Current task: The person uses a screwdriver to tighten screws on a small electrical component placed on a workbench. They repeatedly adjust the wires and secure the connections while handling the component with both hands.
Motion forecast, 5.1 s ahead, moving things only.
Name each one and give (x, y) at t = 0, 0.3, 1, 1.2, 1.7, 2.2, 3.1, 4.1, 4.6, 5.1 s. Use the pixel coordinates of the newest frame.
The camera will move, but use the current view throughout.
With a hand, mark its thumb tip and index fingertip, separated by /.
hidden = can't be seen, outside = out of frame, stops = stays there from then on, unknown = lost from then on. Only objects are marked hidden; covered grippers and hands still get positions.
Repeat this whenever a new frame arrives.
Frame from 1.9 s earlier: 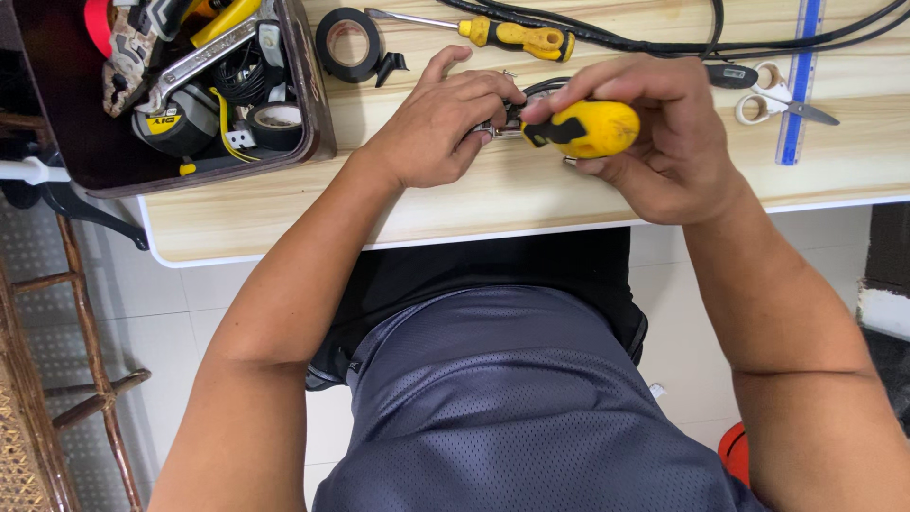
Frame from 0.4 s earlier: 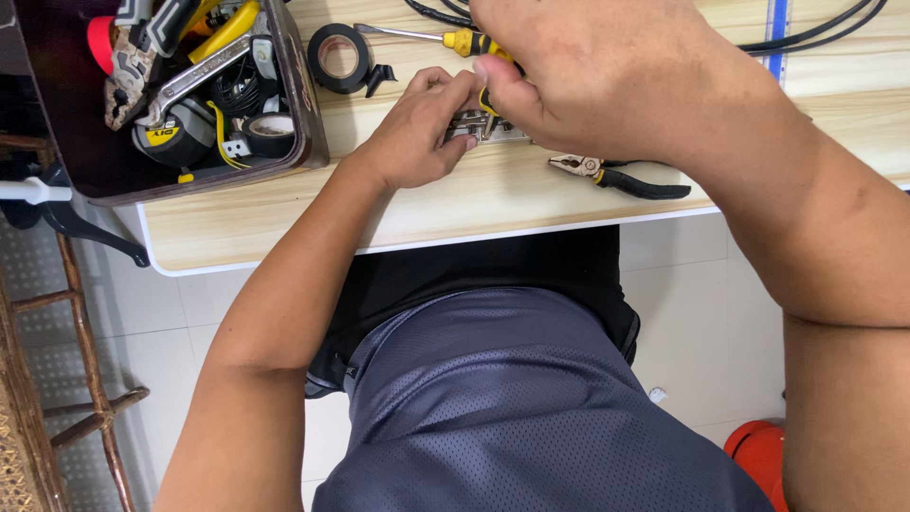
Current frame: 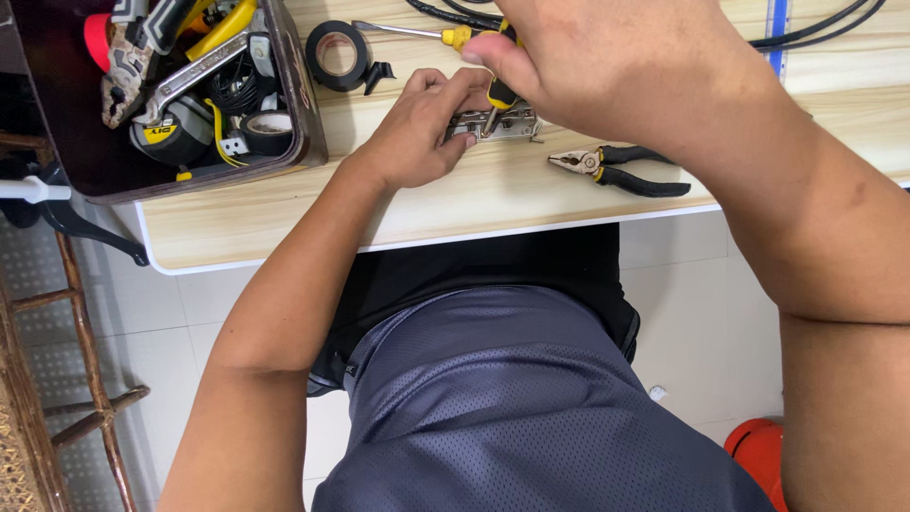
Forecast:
large yellow and black screwdriver: (502, 88) (496, 60) (498, 48) (499, 47) (499, 52) (495, 77) (491, 59) (504, 57) (514, 54) (529, 52)
small electrical socket component: (496, 124) (480, 127) (489, 129) (489, 129) (487, 129) (476, 135) (495, 136) stops
black power cable: (796, 36) (796, 36) (796, 36) (796, 36) (796, 36) (796, 36) (796, 36) (690, 58) stops
left hand: (469, 143)/(488, 85) (477, 146)/(488, 82) (456, 138)/(492, 136) (457, 135)/(494, 129) (468, 139)/(492, 124) (476, 124)/(501, 108) (493, 132)/(496, 113) (506, 129)/(501, 120) stops
right hand: (503, 55)/(534, 16) (504, 67)/(503, 19) (508, 60)/(509, 19) (502, 65)/(506, 18) (491, 68)/(490, 9) (490, 80)/(494, 22) (486, 76)/(495, 32) (500, 137)/(507, 111) (505, 133)/(523, 122) (515, 128)/(526, 117)

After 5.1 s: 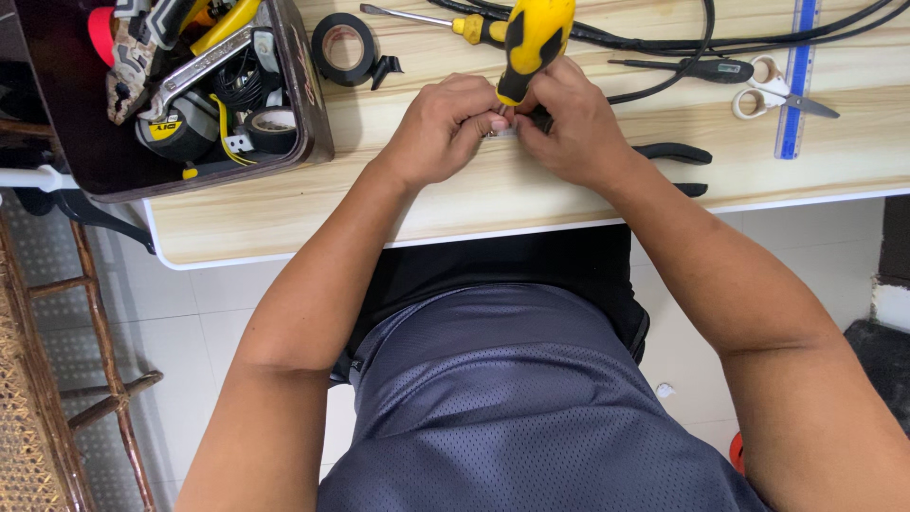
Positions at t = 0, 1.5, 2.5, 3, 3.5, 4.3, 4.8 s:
large yellow and black screwdriver: (532, 43) (509, 62) (523, 71) (512, 82) (520, 53) (512, 87) (505, 89)
black power cable: (702, 51) (834, 56) stops
left hand: (505, 121)/(500, 117) (497, 127)/(503, 133) (484, 124)/(502, 111) (478, 121)/(493, 116) (466, 127)/(496, 112) (461, 124)/(492, 97) (480, 154)/(461, 141)
right hand: (518, 122)/(529, 110) (516, 73)/(535, 22) (498, 101)/(539, 38) (533, 99)/(528, 21) (529, 53)/(559, 14) (507, 65)/(544, 4) (490, 74)/(545, 30)

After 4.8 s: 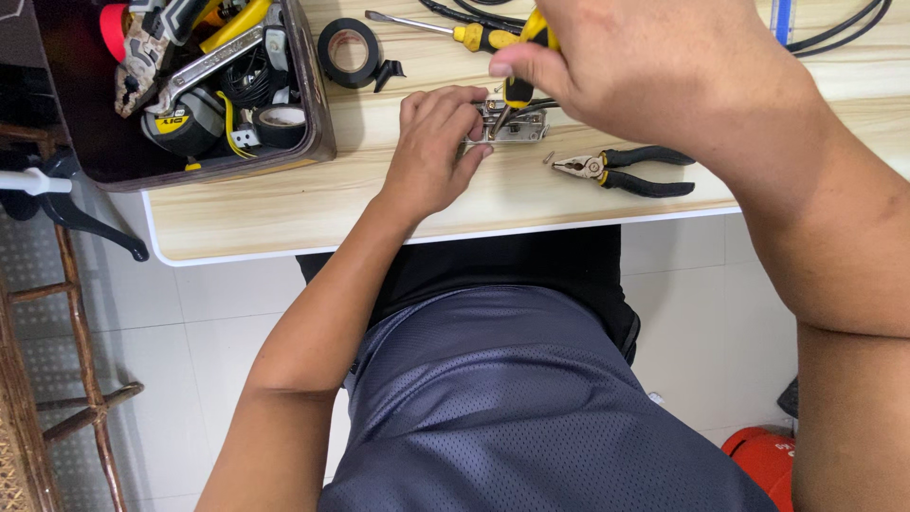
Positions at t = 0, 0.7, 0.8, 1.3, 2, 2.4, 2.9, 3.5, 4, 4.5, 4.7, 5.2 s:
large yellow and black screwdriver: (520, 82) (512, 94) (515, 83) (513, 91) (516, 87) (529, 87) (524, 67) (507, 49) (527, 72) (526, 67) (525, 65) (498, 49)
left hand: (486, 154)/(469, 139) (499, 150)/(497, 113) (499, 148)/(500, 116) (499, 149)/(505, 137) (498, 154)/(487, 124) (496, 152)/(482, 132) (497, 150)/(487, 135) (496, 125)/(494, 123) (500, 142)/(497, 111) (490, 151)/(490, 115) (489, 151)/(489, 122) (492, 124)/(489, 115)
right hand: (507, 68)/(558, 28) (488, 66)/(538, 24) (499, 58)/(542, 26) (508, 64)/(545, 17) (519, 63)/(547, 22) (516, 67)/(586, 26) (540, 65)/(544, 22) (556, 44)/(587, 45) (527, 78)/(527, 27) (530, 70)/(526, 23) (527, 73)/(524, 23) (565, 66)/(584, 33)

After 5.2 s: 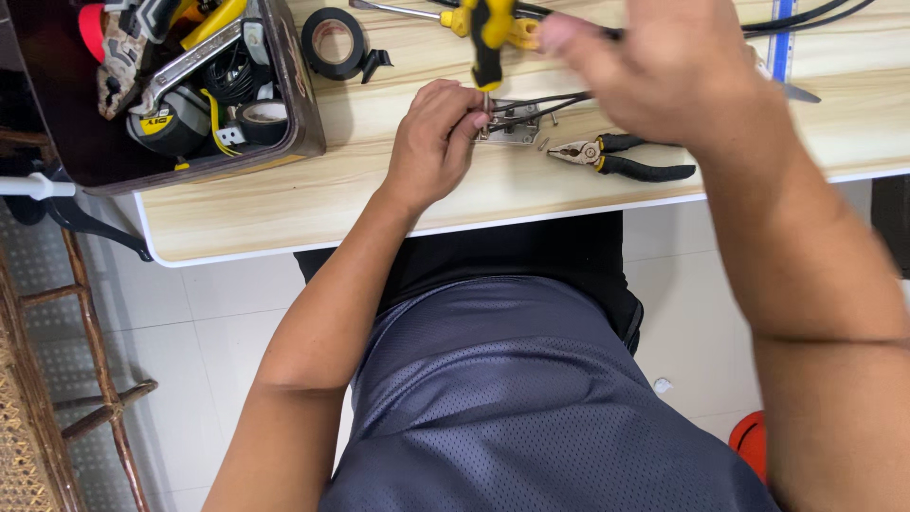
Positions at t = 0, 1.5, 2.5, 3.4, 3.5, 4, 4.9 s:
large yellow and black screwdriver: (489, 36) (400, 85) (387, 83) stops
small electrical socket component: (508, 122) (502, 85) (501, 88) (492, 87) stops
slim black tester screwdriver: hidden (713, 53) (571, 28) (574, 46) (566, 50) (571, 52) (576, 58)
right hand: (555, 52)/(573, 16) (626, 67)/(629, 45) (605, 20)/(597, 15) (516, 74)/(541, 54) stops

